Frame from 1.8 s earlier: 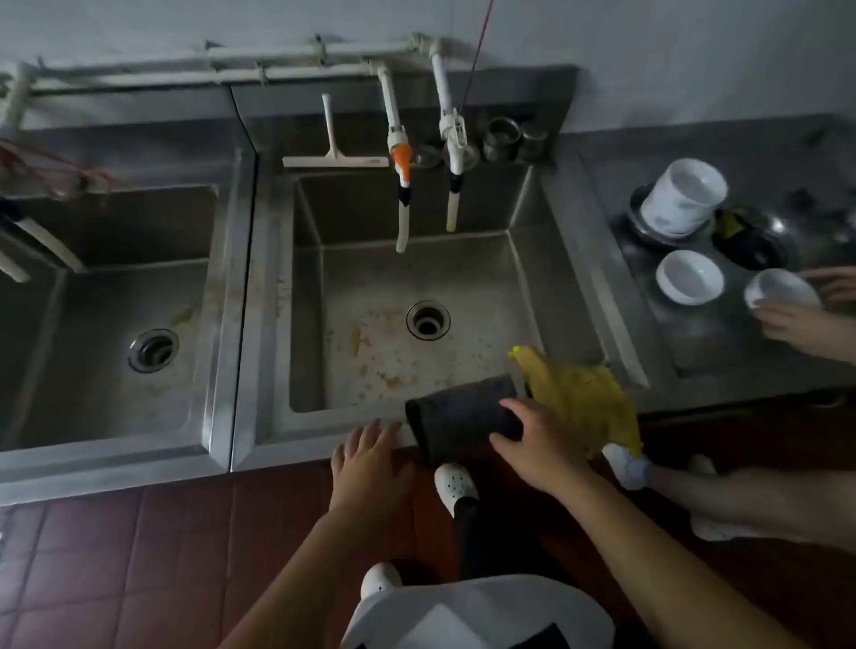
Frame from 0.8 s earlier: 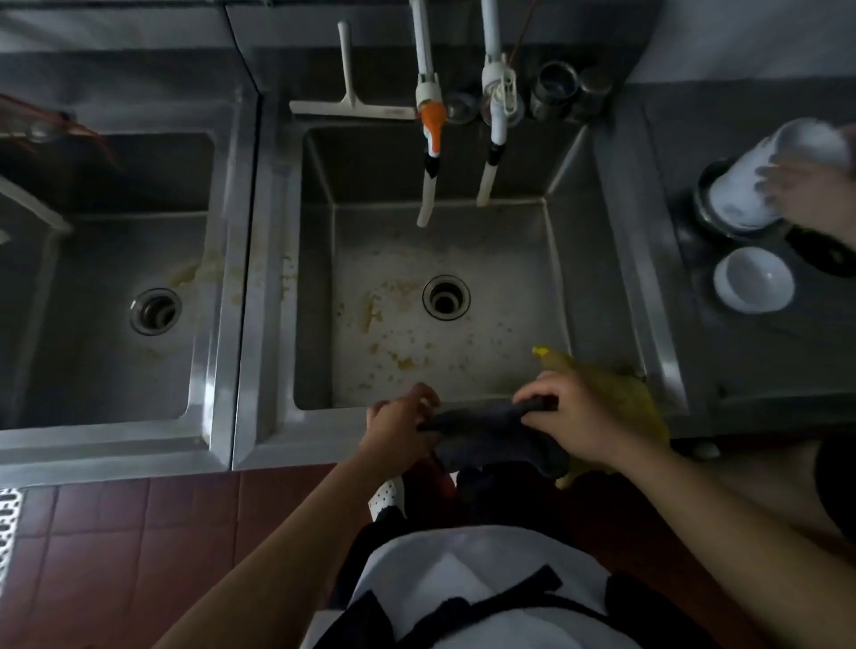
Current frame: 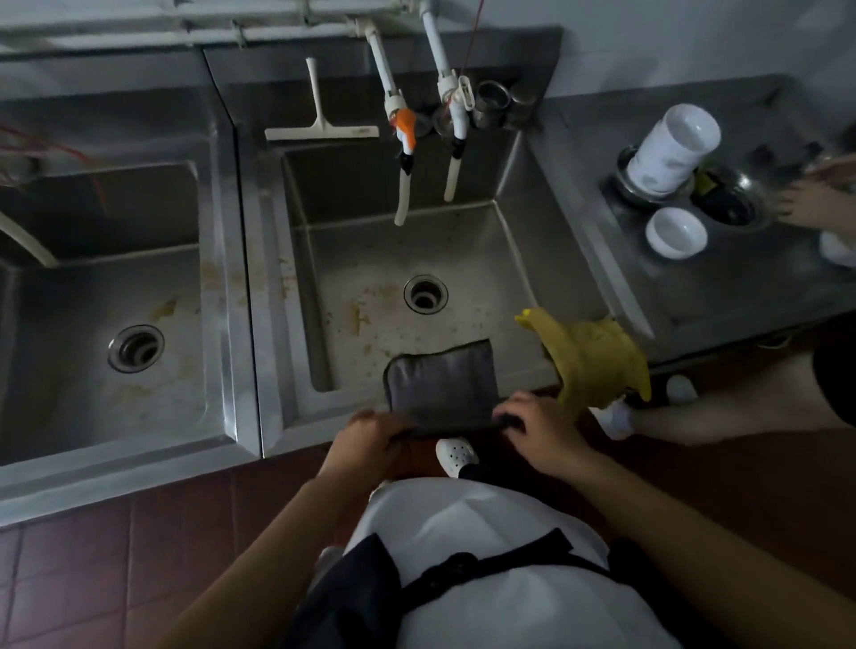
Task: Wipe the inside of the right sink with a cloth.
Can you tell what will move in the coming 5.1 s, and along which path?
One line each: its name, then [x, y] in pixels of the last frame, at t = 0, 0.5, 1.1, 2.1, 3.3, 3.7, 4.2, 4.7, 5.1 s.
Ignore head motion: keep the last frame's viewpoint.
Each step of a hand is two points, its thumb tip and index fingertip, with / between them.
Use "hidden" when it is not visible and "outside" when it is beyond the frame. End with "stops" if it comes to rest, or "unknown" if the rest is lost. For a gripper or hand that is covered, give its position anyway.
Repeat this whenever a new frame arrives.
dark grey cleaning cloth: [444, 395] [435, 386] [437, 382] [429, 383] [406, 307] [400, 309] [270, 161] [261, 276] [268, 364]
left hand: [398, 441]/[419, 424] [387, 399]/[395, 383] [443, 410]/[421, 355] [402, 411]/[412, 375] [373, 282]/[388, 259] [337, 279]/[319, 257] [292, 373]/[248, 349] [261, 387]/[255, 359] [211, 407]/[188, 393]
right hand: [508, 432]/[493, 418] [482, 384]/[472, 376] [448, 417]/[442, 362] [470, 395]/[449, 369] [398, 310]/[392, 309] [390, 308]/[389, 308] [290, 180]/[280, 167] [257, 301]/[248, 277] [275, 374]/[260, 367]

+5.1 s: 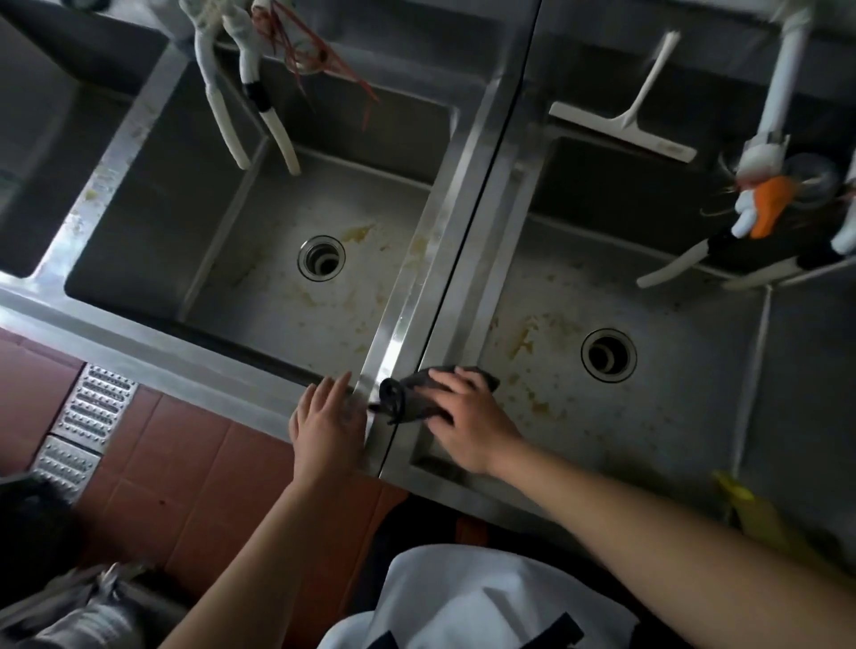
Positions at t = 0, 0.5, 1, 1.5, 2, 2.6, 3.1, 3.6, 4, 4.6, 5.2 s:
dark grey cleaning cloth: [428, 393] [456, 138] [406, 314] [397, 426] [596, 419] [592, 332] [616, 269] [533, 286] [558, 244] [509, 375] [511, 360]
left hand: [359, 401]/[347, 371] [343, 432]/[308, 401] [313, 436]/[310, 406] [292, 407]/[309, 372] [468, 322]/[464, 270] [500, 263]/[498, 222] [495, 261]/[494, 223] stops
right hand: [430, 412]/[418, 388] [474, 160]/[480, 166] [393, 345]/[382, 312] [391, 456]/[376, 427] [608, 405]/[605, 403] [612, 312]/[608, 311] [573, 274]/[601, 264] [502, 314]/[512, 283] [526, 252]/[539, 225] [508, 407]/[492, 387] [489, 394]/[484, 368]

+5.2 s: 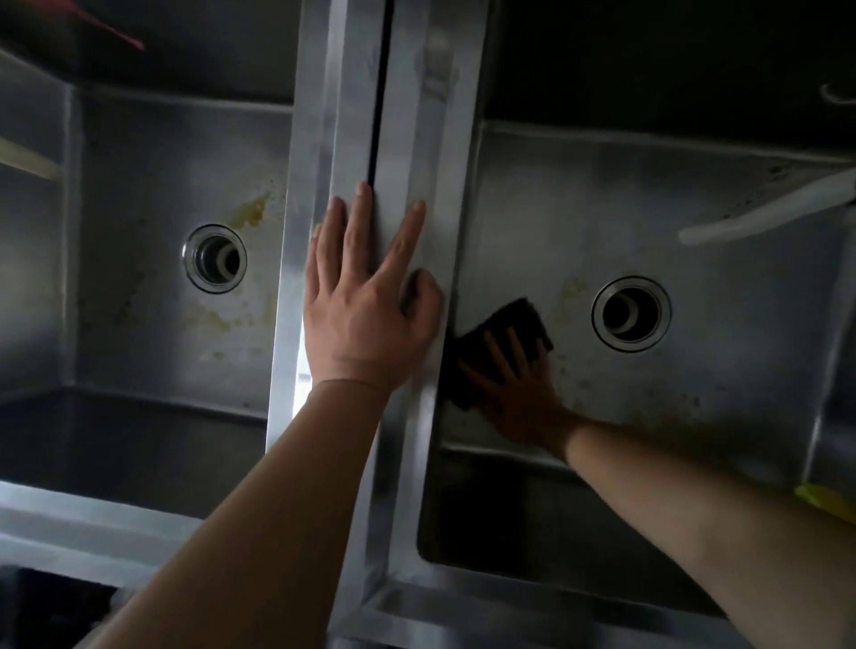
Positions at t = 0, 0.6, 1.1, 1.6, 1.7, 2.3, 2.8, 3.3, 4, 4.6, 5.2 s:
dark grey cleaning cloth: [498, 352] [495, 408] [556, 415] [596, 267] [583, 286] [473, 398] [597, 381] [500, 364] [510, 347] [620, 191] [644, 213]
left hand: [421, 271]/[411, 204] [427, 283]/[416, 217] [467, 450]/[444, 393] [469, 456]/[443, 408] [468, 457]/[439, 405] [465, 453]/[443, 397] [463, 451]/[443, 400] [471, 464]/[445, 394] [546, 373]/[524, 329] [667, 223]/[646, 165] [666, 241]/[666, 198]
right hand: [476, 407]/[464, 369] [506, 464]/[476, 441] [568, 471]/[532, 448] [560, 316]/[554, 273] [551, 339]/[541, 301] [477, 457]/[449, 437] [614, 428]/[578, 413] [495, 418]/[482, 379] [702, 364]/[750, 330] [684, 381]/[752, 331] [678, 383]/[759, 330]

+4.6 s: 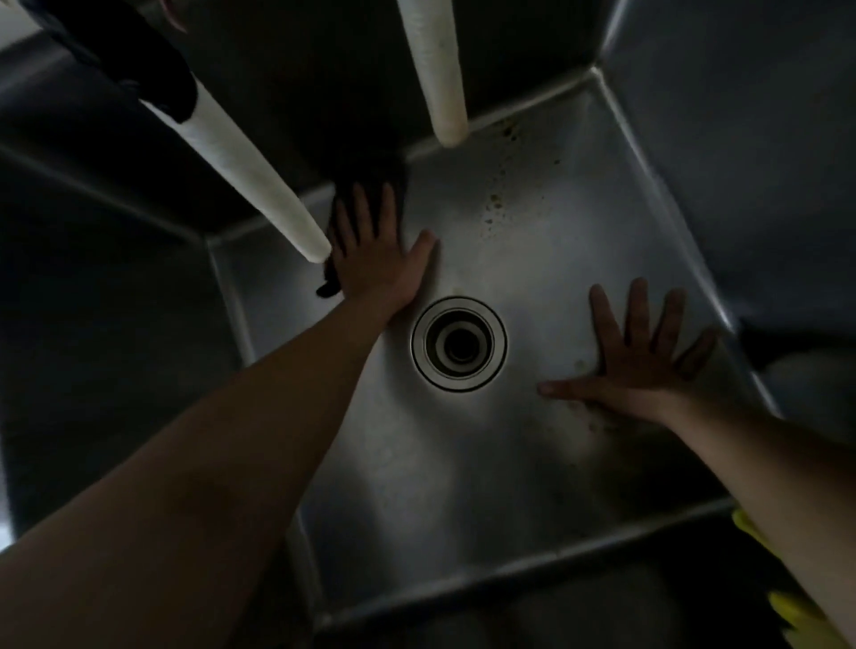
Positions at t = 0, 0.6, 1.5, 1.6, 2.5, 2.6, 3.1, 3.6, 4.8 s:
dark grey cleaning cloth: [365, 227] [401, 233] [549, 213] [551, 237] [555, 117] [560, 111] [620, 240] [536, 364] [567, 354]
left hand: [428, 231]/[382, 191] [442, 247]/[417, 209] [563, 262]/[583, 217] [553, 289]/[579, 244] [587, 146]/[583, 96] [586, 141]/[587, 99] [639, 285]/[670, 252] [523, 420]/[563, 382] [568, 416]/[601, 379]
right hand: [536, 391]/[593, 289] [536, 396]/[596, 285] [557, 373]/[598, 281] [590, 346]/[593, 268] [829, 259]/[770, 159] [832, 257]/[775, 159] [849, 217]/[793, 138] outside outside/[593, 600]

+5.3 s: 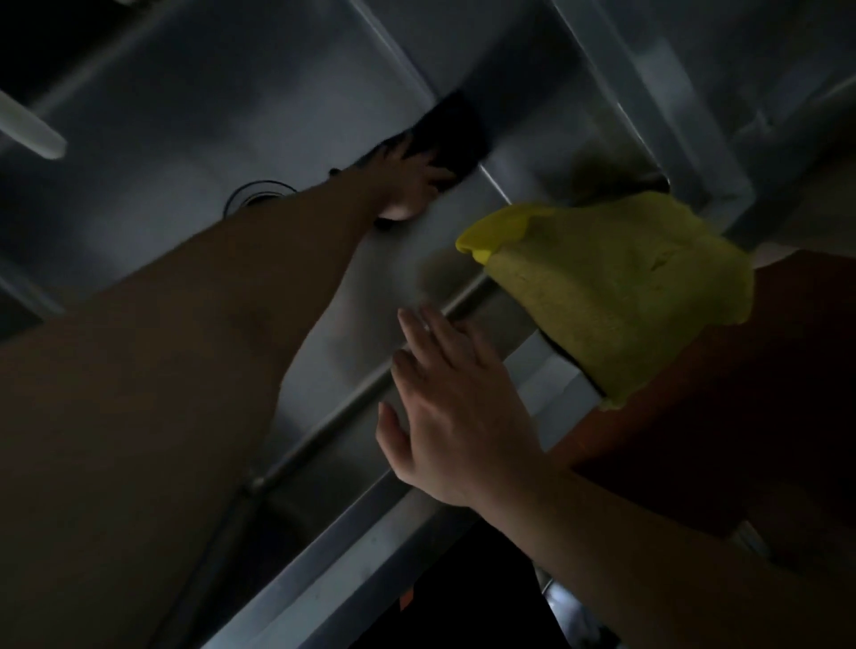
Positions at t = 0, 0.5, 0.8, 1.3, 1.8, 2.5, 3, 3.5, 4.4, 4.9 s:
dark grey cleaning cloth: [425, 154] [417, 287] [236, 383] [192, 365] [315, 316] [321, 246] [166, 240] [328, 186] [280, 428] [384, 385]
left hand: [439, 190]/[455, 172] [414, 330]/[437, 298] [273, 408]/[239, 364] [255, 346]/[191, 333] [383, 349]/[339, 301] [261, 353]/[199, 324] [263, 347]/[200, 324] [261, 348]/[196, 325] outside outside
right hand: [388, 406]/[413, 369] [393, 407]/[416, 382] [392, 410]/[403, 366] [350, 335]/[320, 240] [326, 250]/[309, 202] [306, 287]/[298, 238] [169, 299]/[141, 252] [283, 230]/[301, 168] [251, 485]/[242, 447] [373, 399]/[386, 396]

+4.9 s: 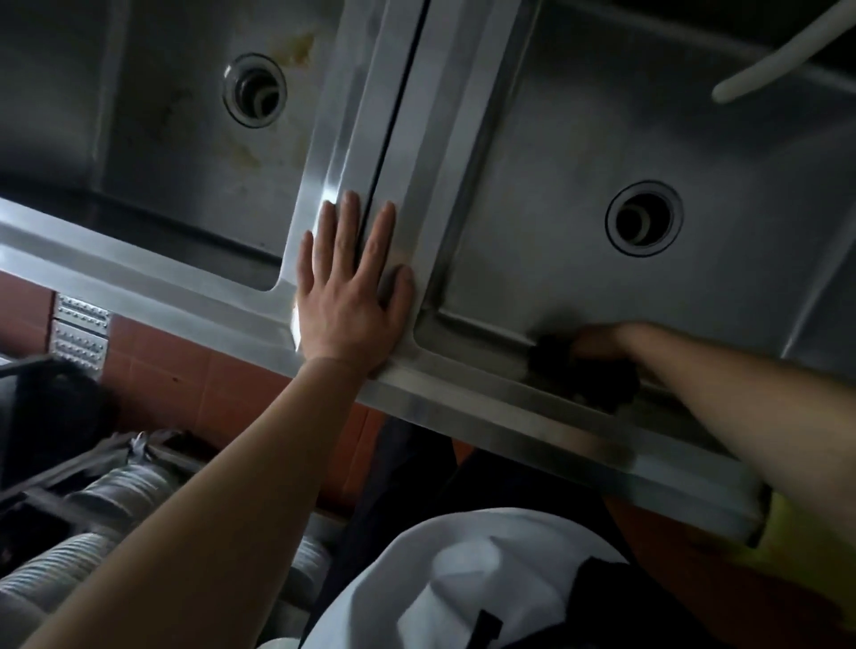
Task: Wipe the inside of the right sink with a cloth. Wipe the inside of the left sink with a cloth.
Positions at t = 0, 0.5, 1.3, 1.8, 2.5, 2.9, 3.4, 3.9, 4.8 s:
dark grey cleaning cloth: [584, 371] [491, 330] [292, 587] [267, 373] [168, 117] [252, 22] [321, 77] outside outside
left hand: [401, 267]/[380, 206] [392, 293]/[376, 208] [262, 538]/[289, 541] [217, 361]/[200, 279] [172, 109]/[170, 101] [283, 35]/[271, 3] [345, 105]/[345, 66] [415, 36]/outside [410, 4]/outside
right hand: [571, 369]/[570, 376] [530, 351]/[489, 307] [283, 638]/[351, 586] [243, 367]/[253, 348] [238, 38]/outside outside outside outside outside

